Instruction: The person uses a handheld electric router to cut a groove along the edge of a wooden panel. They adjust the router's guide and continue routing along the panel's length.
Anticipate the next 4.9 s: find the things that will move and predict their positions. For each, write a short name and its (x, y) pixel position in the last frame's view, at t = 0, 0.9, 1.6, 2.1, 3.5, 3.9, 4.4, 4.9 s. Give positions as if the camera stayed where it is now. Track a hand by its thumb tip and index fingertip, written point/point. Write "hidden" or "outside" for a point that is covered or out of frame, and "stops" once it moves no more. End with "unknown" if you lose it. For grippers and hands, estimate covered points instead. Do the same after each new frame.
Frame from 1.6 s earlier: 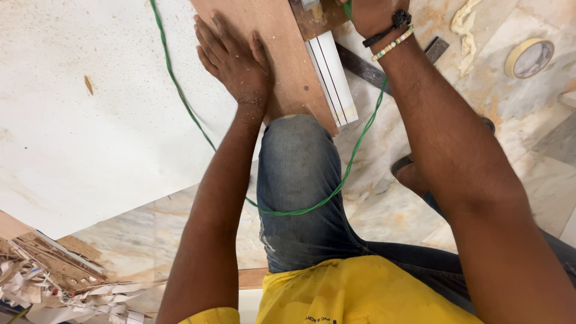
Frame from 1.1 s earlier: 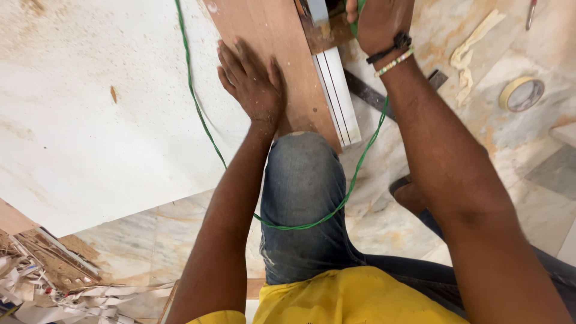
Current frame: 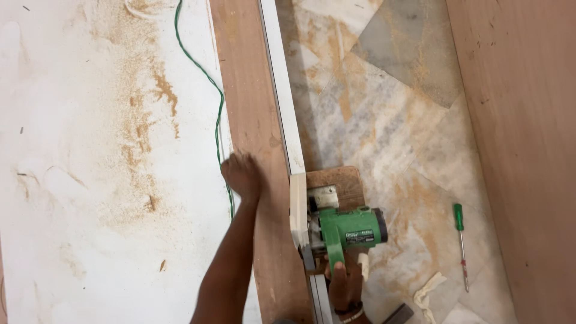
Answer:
green electric cutter with wooden guide base: (340, 227) (322, 150) (314, 88) (309, 64) (303, 42) (300, 25) (301, 13) outside
left hand: (246, 159)/(234, 159) (247, 144)/(232, 145) (246, 140)/(231, 142) (244, 141)/(229, 142) (226, 30)/(214, 38) (226, 30)/(213, 37) outside outside
right hand: (341, 259)/(328, 258) (326, 178)/(314, 189) (314, 107)/(304, 122) (309, 80)/(300, 100) (303, 53)/(295, 77) (300, 33)/(292, 59) (300, 23)/(291, 49) outside/(287, 24)

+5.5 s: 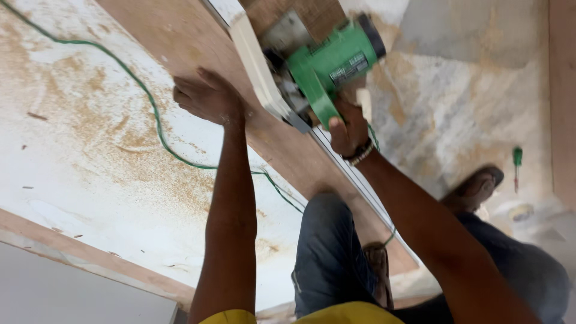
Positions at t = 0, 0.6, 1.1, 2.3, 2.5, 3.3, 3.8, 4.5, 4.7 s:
green electric cutter with wooden guide base: (322, 67) (288, 19) (285, 9) outside outside outside outside outside outside
green twisted power cord: (158, 126) (158, 126) (158, 126) (84, 36) (64, 34) (43, 25) (44, 17) outside outside
left hand: (199, 69)/(175, 78) (195, 64)/(170, 77) (195, 63)/(170, 73) (142, 33)/(135, 31) (123, 4)/(111, 15) (113, 2)/(102, 14) outside/(96, 6) outside outside
right hand: (334, 120)/(322, 111) (302, 77)/(294, 78) (298, 67)/(294, 80) (266, 24)/(263, 37) outside/(252, 18) outside outside outside outside

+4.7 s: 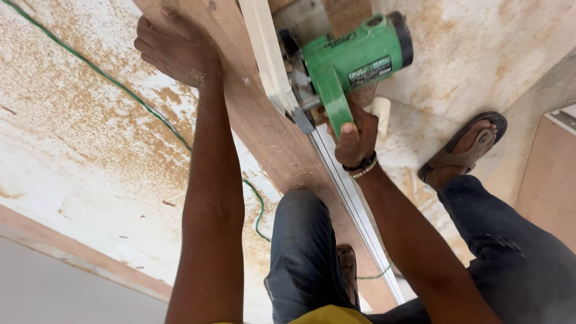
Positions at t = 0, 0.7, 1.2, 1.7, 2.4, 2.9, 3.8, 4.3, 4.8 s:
green electric cutter with wooden guide base: (342, 63) outside outside outside outside outside outside hidden hidden
left hand: (166, 8)/(147, 15) (160, 0)/(145, 12) outside/(134, 3) outside/(130, 3) (149, 1)/(130, 11) outside outside outside outside
right hand: (352, 124)/(328, 111) outside outside outside outside outside outside unknown

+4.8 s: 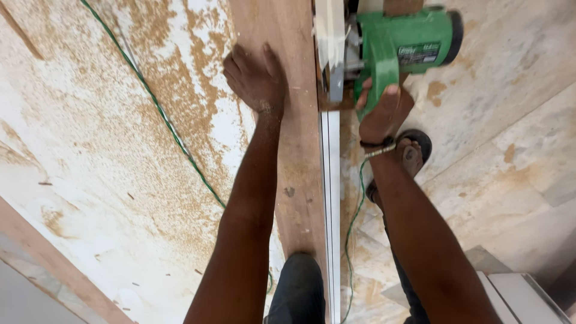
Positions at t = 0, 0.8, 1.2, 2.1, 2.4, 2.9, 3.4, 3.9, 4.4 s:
green electric cutter with wooden guide base: (389, 45) (394, 27) (393, 23) outside outside outside outside outside outside
right hand: (398, 84)/(369, 81) (402, 64)/(367, 67) (403, 55)/(368, 62) (409, 21)/(374, 28) outside outside outside outside outside

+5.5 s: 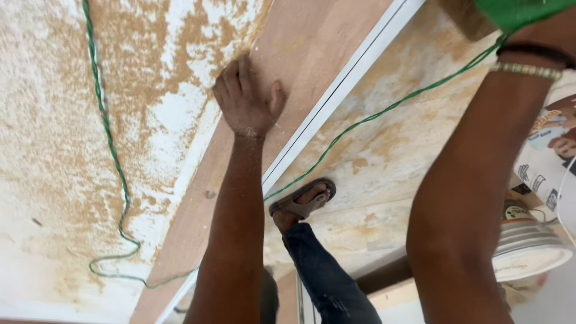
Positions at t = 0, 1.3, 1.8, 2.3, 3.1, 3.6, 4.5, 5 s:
green electric cutter with wooden guide base: (508, 13) (407, 158) (407, 158) hidden hidden hidden hidden hidden
left hand: (274, 80)/(244, 54) (269, 223)/(245, 207) outside/(217, 317) outside outside outside outside outside
right hand: outside/(552, 36) (378, 268)/(370, 256) outside outside outside outside outside outside

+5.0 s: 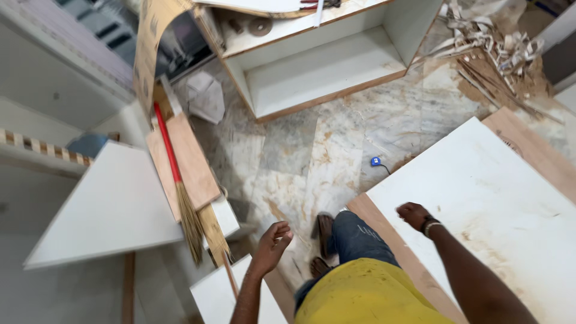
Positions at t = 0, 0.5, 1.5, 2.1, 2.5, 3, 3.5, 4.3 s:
thin aluminium strip: (320, 11) (320, 11) outside (356, 237) (296, 193) (301, 180) stops
left hand: (291, 232)/(287, 222) (305, 97)/(306, 97) (341, 6)/(338, 17) (347, 148)/(351, 149) (361, 195)/(360, 196) (339, 204)/(335, 205) stops
right hand: (394, 206)/(395, 211) (362, 131)/(365, 139) (325, 173)/(325, 172) (417, 212)/(415, 211) (347, 205)/(347, 204) (329, 196)/(330, 195) stops

